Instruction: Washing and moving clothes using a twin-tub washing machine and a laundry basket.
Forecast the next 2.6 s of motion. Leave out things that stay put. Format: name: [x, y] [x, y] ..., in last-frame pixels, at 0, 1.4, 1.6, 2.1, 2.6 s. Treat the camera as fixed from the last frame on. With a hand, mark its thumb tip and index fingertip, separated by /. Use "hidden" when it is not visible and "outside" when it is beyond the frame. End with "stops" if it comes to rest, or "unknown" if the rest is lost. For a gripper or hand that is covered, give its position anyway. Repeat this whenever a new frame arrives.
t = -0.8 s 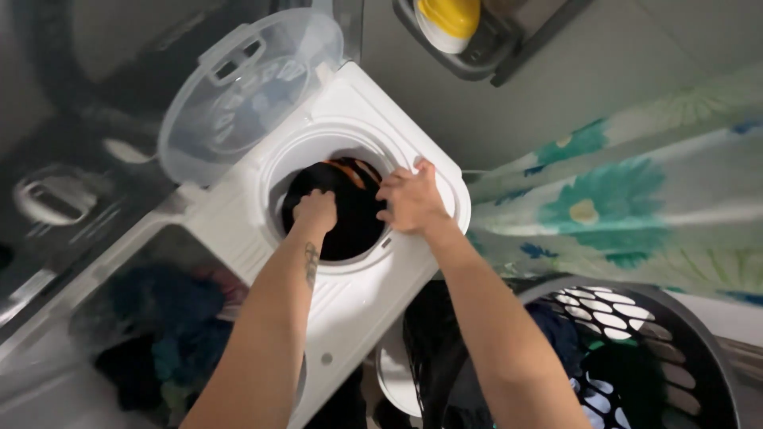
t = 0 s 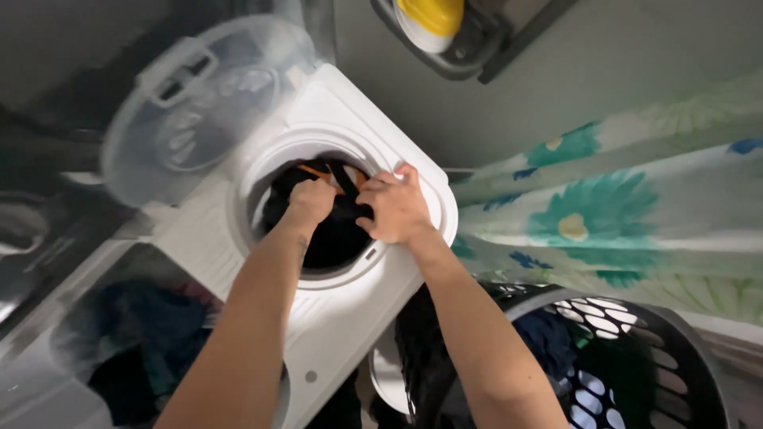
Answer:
black garment with red and orange trim: [328, 214] [421, 272] [448, 321] outside outside
left hand: [325, 197]/[328, 198] outside/[402, 267] [309, 415]/[194, 286] outside outside
right hand: [363, 226]/[363, 207] [441, 280]/[467, 238] [505, 333]/[538, 267] unknown

